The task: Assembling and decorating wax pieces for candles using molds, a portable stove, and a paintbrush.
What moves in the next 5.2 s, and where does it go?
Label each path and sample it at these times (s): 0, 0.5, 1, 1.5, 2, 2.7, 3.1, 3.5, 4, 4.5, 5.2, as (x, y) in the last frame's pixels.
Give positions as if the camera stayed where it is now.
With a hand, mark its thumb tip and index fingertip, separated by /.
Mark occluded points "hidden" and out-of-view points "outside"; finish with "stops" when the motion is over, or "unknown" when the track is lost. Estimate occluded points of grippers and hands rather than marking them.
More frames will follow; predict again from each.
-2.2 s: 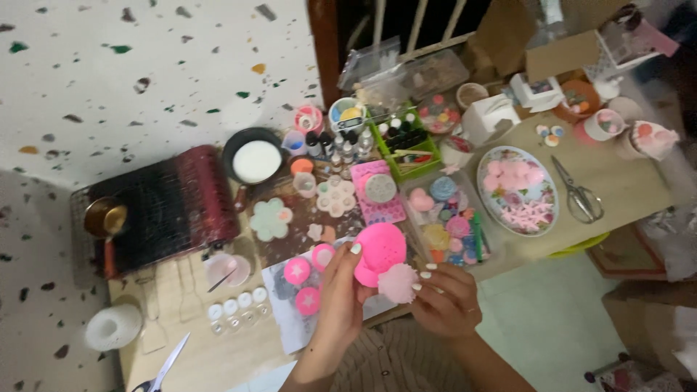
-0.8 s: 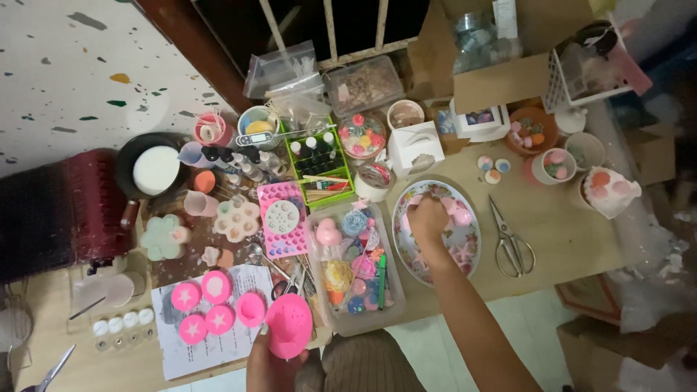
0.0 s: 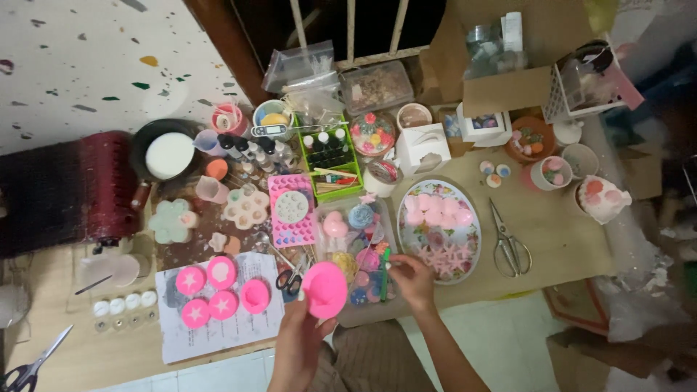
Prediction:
pink silicone shell mold: (325, 290) (287, 281) (243, 266) (248, 261) stops
pink silicone shell mold: (221, 272) (221, 272) (221, 272) (220, 266) (225, 275) (222, 307) (233, 320) (266, 315) (302, 319) (300, 346) (293, 325)
pale pink wax shell: (221, 271) (221, 271) (221, 271) (223, 273) (225, 274) (223, 308) (234, 320) (266, 315) (302, 319) (299, 345) (293, 325)
left hand: (299, 299)/(315, 295) (267, 300)/(279, 289) (184, 371)/(180, 371) (222, 269)/(207, 257) (223, 269)/(205, 266) (211, 309)/(204, 310) (223, 321)/(219, 322) (251, 317)/(250, 314) (288, 317)/(289, 320) (278, 345)/(288, 337) (270, 319)/(280, 311)
right hand: (394, 265)/(395, 258) (311, 274)/(311, 265) (257, 261)/(263, 252) (396, 237)/(404, 233) (408, 209)/(416, 186) (373, 198)/(375, 205) (416, 227)/(414, 222) (455, 266)/(454, 266) (390, 289)/(389, 286) (311, 341)/(309, 339) (306, 320)/(302, 311)

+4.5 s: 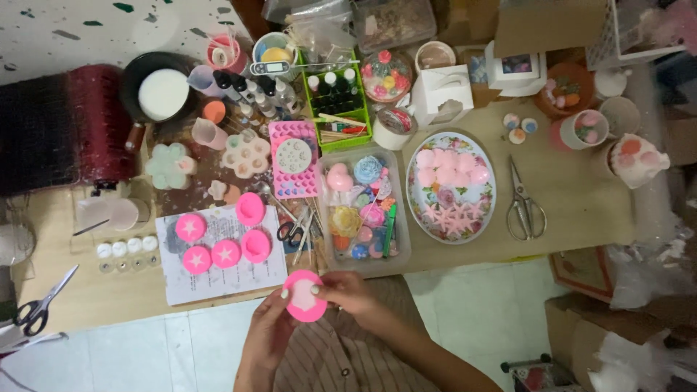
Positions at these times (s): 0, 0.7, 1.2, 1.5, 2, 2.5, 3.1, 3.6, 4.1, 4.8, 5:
pink silicone shell mold: (305, 296) (298, 277) (329, 251) (332, 257) (331, 258) (333, 257) (340, 252) (302, 274) (290, 281) (283, 267) (279, 254)
pale pink wax shell: (304, 295) (298, 276) (331, 250) (334, 256) (332, 256) (337, 251) (376, 203) (480, 173) (448, 148) (438, 148) (438, 148)
left hand: (283, 294)/(293, 287) (275, 268)/(285, 261) (299, 256)/(312, 248) (298, 259)/(315, 246) (302, 247)/(304, 230) (315, 238)/(327, 227) (321, 242)/(332, 232) (283, 264)/(296, 259) (268, 273)/(281, 268) (262, 278)/(266, 263) (261, 267)/(263, 252)
right hand: (316, 292)/(314, 290) (312, 272)/(308, 262) (356, 238)/(342, 229) (363, 232)/(343, 230) (354, 256)/(348, 230) (353, 262)/(339, 245) (396, 196)/(385, 194) (480, 176)/(483, 166) (453, 150)/(450, 138) (452, 139)/(452, 129) (359, 200)/(355, 204)

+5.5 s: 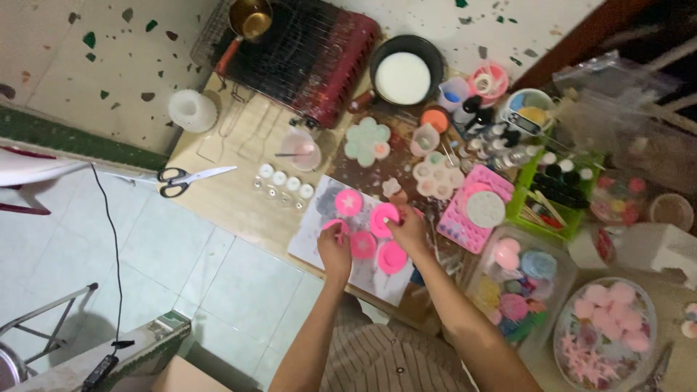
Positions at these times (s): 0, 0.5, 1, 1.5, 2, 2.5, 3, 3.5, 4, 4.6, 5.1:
pink silicone starfish mold: (348, 203) (352, 208) (398, 216) (440, 259) (446, 270) (441, 270) (410, 259) (436, 266) (450, 283) (476, 305) (481, 305)
pale pink wax starfish: (348, 203) (352, 208) (401, 216) (441, 260) (453, 274) (449, 274) (444, 271) (440, 269) (453, 286) (480, 306) (487, 306)
left hand: (345, 235)/(340, 224) (354, 220)/(343, 191) (382, 235)/(372, 178) (433, 275)/(442, 248) (441, 293)/(457, 266) (440, 288)/(455, 266) (422, 265)/(414, 252) (435, 271)/(442, 258) (461, 311)/(473, 293) (489, 351)/(502, 319) (496, 339)/(518, 314)
right hand: (386, 221)/(394, 210) (385, 219)/(390, 203) (416, 227)/(411, 221) (462, 273)/(458, 260) (483, 301)/(470, 286) (467, 287)/(458, 282) (436, 268)/(418, 272) (463, 288)/(457, 283) (472, 320)/(465, 307) (519, 326)/(501, 305) (522, 328)/(512, 314)

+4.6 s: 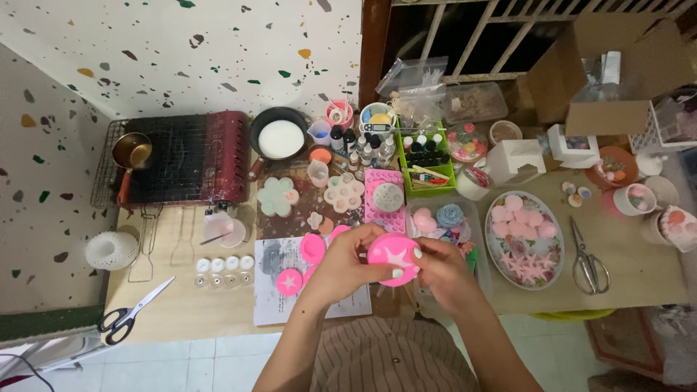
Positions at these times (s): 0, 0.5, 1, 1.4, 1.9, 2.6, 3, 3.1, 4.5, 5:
pink silicone starfish mold: (394, 259) (400, 257) (399, 244) (403, 244) (402, 240) (405, 242) (406, 241) (407, 240) (496, 293) (523, 285)
pale pink wax starfish: (396, 258) (402, 255) (398, 242) (402, 242) (401, 242) (405, 242) (401, 242) (402, 241) (516, 285) (540, 280)
left hand: (396, 274)/(393, 249) (396, 264)/(401, 240) (397, 251)/(396, 223) (402, 257)/(401, 219) (388, 227)/(394, 225) (400, 243)/(400, 218) (382, 224)/(397, 226) (382, 222)/(398, 225) (467, 270)/(477, 278) (490, 263)/(498, 270)
right hand: (417, 251)/(402, 246) (420, 252)/(413, 248) (422, 243)/(417, 225) (426, 233)/(416, 226) (421, 232)/(411, 227) (434, 234)/(423, 231) (422, 252)/(432, 222) (422, 256)/(433, 228) (524, 293)/(536, 285) (541, 291)/(547, 277)

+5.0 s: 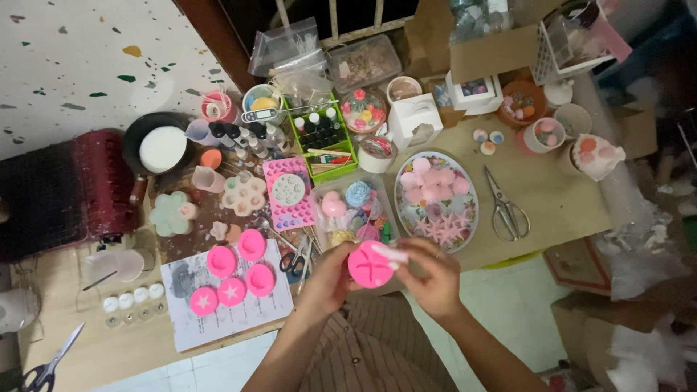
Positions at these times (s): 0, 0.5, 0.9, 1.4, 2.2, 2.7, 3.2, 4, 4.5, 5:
pink silicone starfish mold: (371, 265) (299, 279) (282, 293) (282, 279) (190, 269) (175, 270) stops
pink silicone starfish mold: (204, 301) (204, 301) (204, 301) (204, 301) (204, 301) (178, 304) (174, 261) (240, 256) (241, 240) (243, 249)
pale pink wax starfish: (390, 254) (435, 229) (425, 230) hidden hidden hidden hidden hidden hidden hidden
pale pink wax starfish: (204, 302) (204, 302) (204, 302) (204, 302) (204, 302) (180, 304) (185, 259) (250, 254) (254, 238) (258, 244)
left hand: (353, 244)/(366, 248) (279, 270)/(291, 267) (263, 284)/(273, 280) (259, 281)/(270, 271) (193, 318)/(178, 314) (181, 310)/(143, 302) (121, 280)/(109, 249) (186, 252)/(206, 240) (195, 251)/(208, 236) (193, 244)/(220, 233)
right hand: (393, 265)/(395, 250) (442, 234)/(442, 230) (429, 241)/(424, 244) (420, 248)/(414, 253) (199, 261)/(202, 253) (196, 272)/(203, 271) (182, 259)/(185, 261) (258, 238)/(248, 239) (259, 228)/(255, 220) (267, 230)/(252, 232)

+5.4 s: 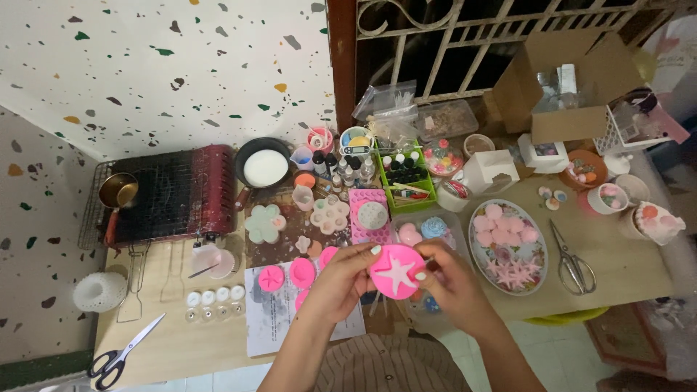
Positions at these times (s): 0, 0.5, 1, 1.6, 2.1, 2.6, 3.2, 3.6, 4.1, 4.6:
pink silicone starfish mold: (397, 271) (410, 288) (435, 308) (401, 247) (288, 310) (278, 323) (270, 313) stops
pink silicone starfish mold: (302, 302) (302, 302) (302, 302) (302, 302) (302, 302) (302, 302) (311, 309) (343, 283) (398, 276) (419, 276)
pale pink wax starfish: (397, 273) (407, 286) (435, 294) (523, 292) (504, 278) hidden hidden hidden hidden hidden
pale pink wax starfish: (308, 305) (308, 305) (308, 305) (308, 305) (308, 305) (308, 305) (312, 310) (344, 283) (400, 277) (423, 278)
left hand: (374, 250)/(387, 250) (393, 264)/(404, 271) (417, 281)/(428, 289) (392, 257)/(389, 243) (276, 320)/(280, 315) (268, 328)/(264, 321) (321, 323)/(299, 297) (347, 304)/(335, 264) (386, 279)/(376, 233) (413, 280)/(415, 263)
right hand: (416, 273)/(408, 265) (432, 297)/(418, 275) (453, 313)/(446, 297) (527, 296)/(528, 292) (503, 279)/(506, 274) (482, 273)/(483, 272) (462, 290)/(465, 284) (375, 282)/(375, 274) (422, 267)/(410, 262) (442, 267)/(432, 263)

